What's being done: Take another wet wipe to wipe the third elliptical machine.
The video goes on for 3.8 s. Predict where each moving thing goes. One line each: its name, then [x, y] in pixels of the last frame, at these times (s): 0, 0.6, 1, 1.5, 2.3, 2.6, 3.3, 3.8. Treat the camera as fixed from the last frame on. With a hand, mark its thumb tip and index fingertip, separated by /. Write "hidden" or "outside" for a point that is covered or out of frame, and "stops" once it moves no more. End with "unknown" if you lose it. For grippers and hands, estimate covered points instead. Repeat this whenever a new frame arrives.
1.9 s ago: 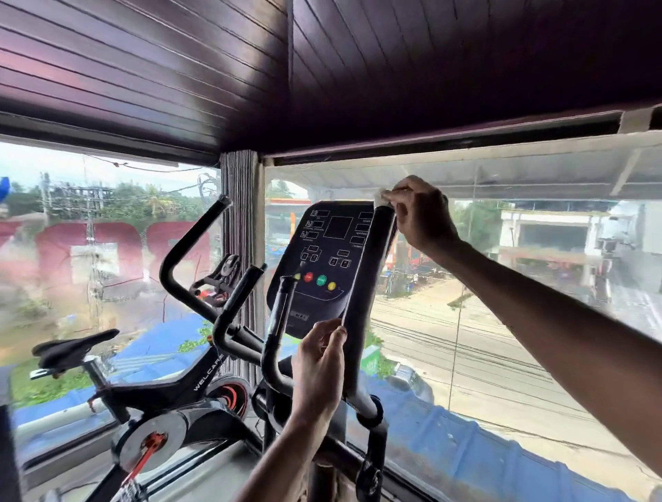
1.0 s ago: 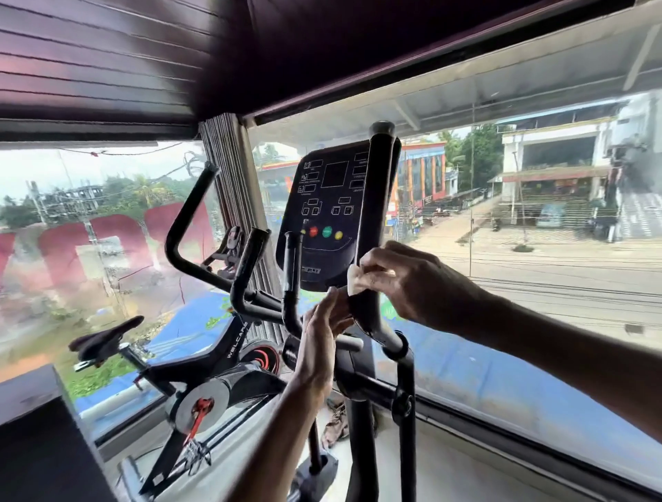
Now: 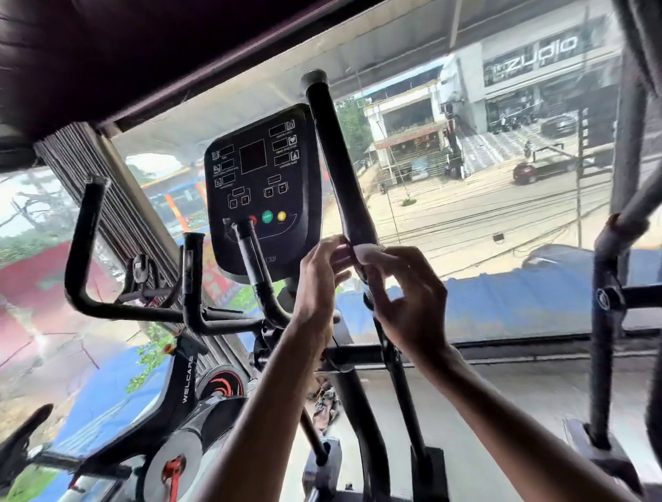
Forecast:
white wet wipe: [366, 253] [344, 234] [357, 249] [382, 280] [379, 299] [381, 300] [377, 274] [376, 254]
left hand: [336, 241]/[362, 245] [323, 236]/[355, 246] [339, 237]/[361, 246] [344, 241]/[359, 243] [347, 245]/[358, 241] [348, 248]/[363, 242] [347, 244]/[363, 242] [324, 234]/[353, 241]
right hand: [377, 261]/[371, 249] [353, 247]/[351, 240] [365, 262]/[362, 251] [380, 285]/[383, 283] [374, 292]/[375, 293] [375, 297]/[375, 296] [370, 283]/[374, 279] [374, 272]/[375, 264]

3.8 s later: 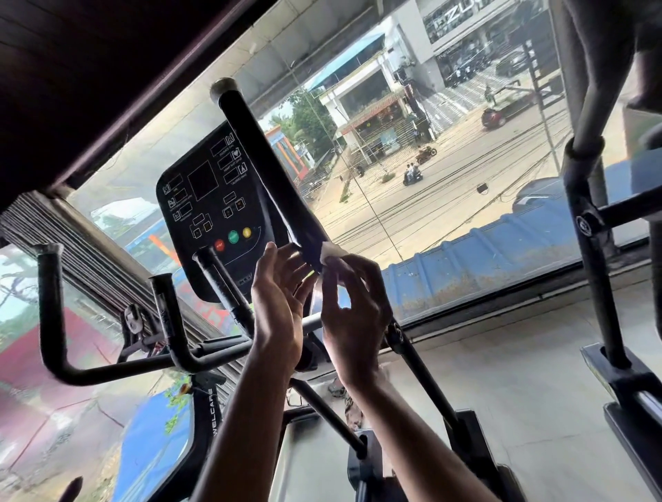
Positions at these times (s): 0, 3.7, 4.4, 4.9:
white wet wipe: [331, 252] [357, 268] [345, 265] [330, 244]
left hand: [272, 247]/[305, 245] [330, 222]/[322, 245] [326, 240]/[330, 239] [305, 250]/[302, 250]
right hand: [334, 270]/[332, 261] [367, 276]/[355, 268] [359, 276]/[346, 261] [347, 252]/[339, 246]

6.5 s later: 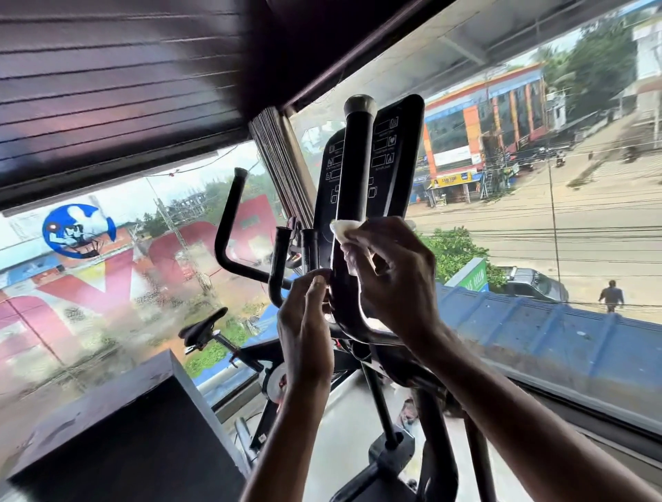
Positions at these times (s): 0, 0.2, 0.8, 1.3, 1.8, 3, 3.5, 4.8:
white wet wipe: [343, 229] [335, 244] [348, 153] [363, 122] [364, 160] [359, 300] [388, 318] [407, 322]
left hand: [319, 278]/[336, 270] [324, 270]/[335, 255] [335, 251]/[334, 226] [347, 229]/[343, 207] [341, 243]/[339, 218] [342, 297]/[350, 278] [372, 329]/[351, 312] [377, 331]/[365, 321]
right hand: [353, 249]/[351, 242] [353, 241]/[348, 233] [362, 164]/[360, 154] [371, 133]/[371, 124] [375, 172]/[371, 156] [372, 320]/[367, 304] [402, 335]/[395, 315] [413, 336]/[406, 316]

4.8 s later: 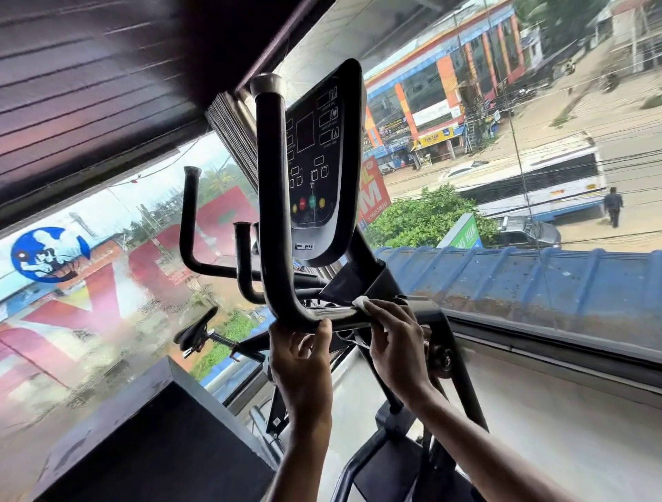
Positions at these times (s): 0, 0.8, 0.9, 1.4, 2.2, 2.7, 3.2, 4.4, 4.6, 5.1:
white wet wipe: [361, 303] [271, 264] [260, 265] [255, 268] [295, 348] [351, 312] [369, 303] [325, 301] [326, 306] [301, 305]
left hand: [324, 320]/[310, 313] [280, 328]/[290, 309] [277, 329]/[287, 314] [262, 334]/[280, 316] [290, 345]/[288, 356] [345, 309]/[355, 309] [363, 319]/[367, 300] [331, 335]/[319, 315] [330, 331]/[321, 310] [312, 339]/[295, 317]
right hand: [369, 316]/[359, 298] [285, 280]/[274, 265] [274, 281]/[265, 266] [276, 284]/[256, 273] [326, 343]/[319, 342] [345, 335]/[349, 317] [346, 332]/[365, 317] [324, 327]/[352, 316] [329, 326]/[348, 316] [322, 327]/[330, 318]

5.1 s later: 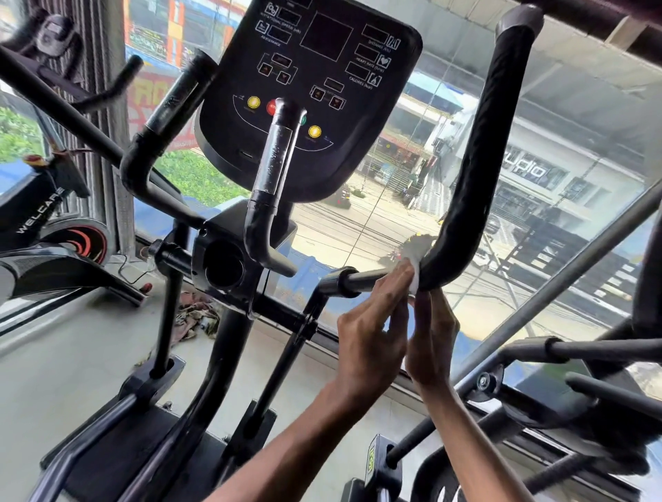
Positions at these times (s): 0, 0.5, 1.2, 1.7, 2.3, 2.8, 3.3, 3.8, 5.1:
white wet wipe: [414, 259] [347, 273] [380, 267] [484, 215] [447, 193] [435, 225] [468, 119] [480, 69] [490, 33]
left hand: [393, 297]/[398, 269] [343, 291]/[345, 278] [374, 292]/[377, 272] [458, 252]/[470, 225] [430, 258]/[422, 245] [428, 286]/[423, 251] [454, 228]/[451, 208] [446, 221]/[453, 211] [463, 205]/[468, 189]
right hand: [426, 289]/[405, 280] [426, 291]/[405, 286] [427, 291]/[405, 290] [495, 251]/[501, 215] [463, 201]/[451, 203] [453, 218]/[450, 223] [493, 121]/[480, 118] [495, 54]/[491, 71] [490, 34]/[496, 43]

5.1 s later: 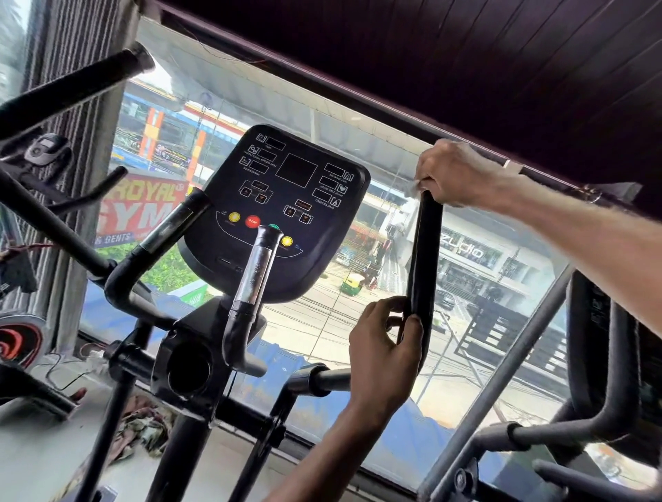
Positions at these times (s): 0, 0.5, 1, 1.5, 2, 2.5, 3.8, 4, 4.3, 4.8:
white wet wipe: [417, 188] [405, 250] [387, 346] [332, 404] [261, 458] outside hidden hidden hidden hidden
left hand: [413, 318]/[415, 303] [399, 339]/[393, 313] [365, 395]/[367, 370] [336, 416]/[345, 386] [252, 461]/[256, 454] outside unknown
right hand: [417, 189]/[422, 195] [408, 243]/[422, 256] [401, 342]/[408, 356] [360, 411]/[357, 413] [261, 447]/[259, 455] outside unknown

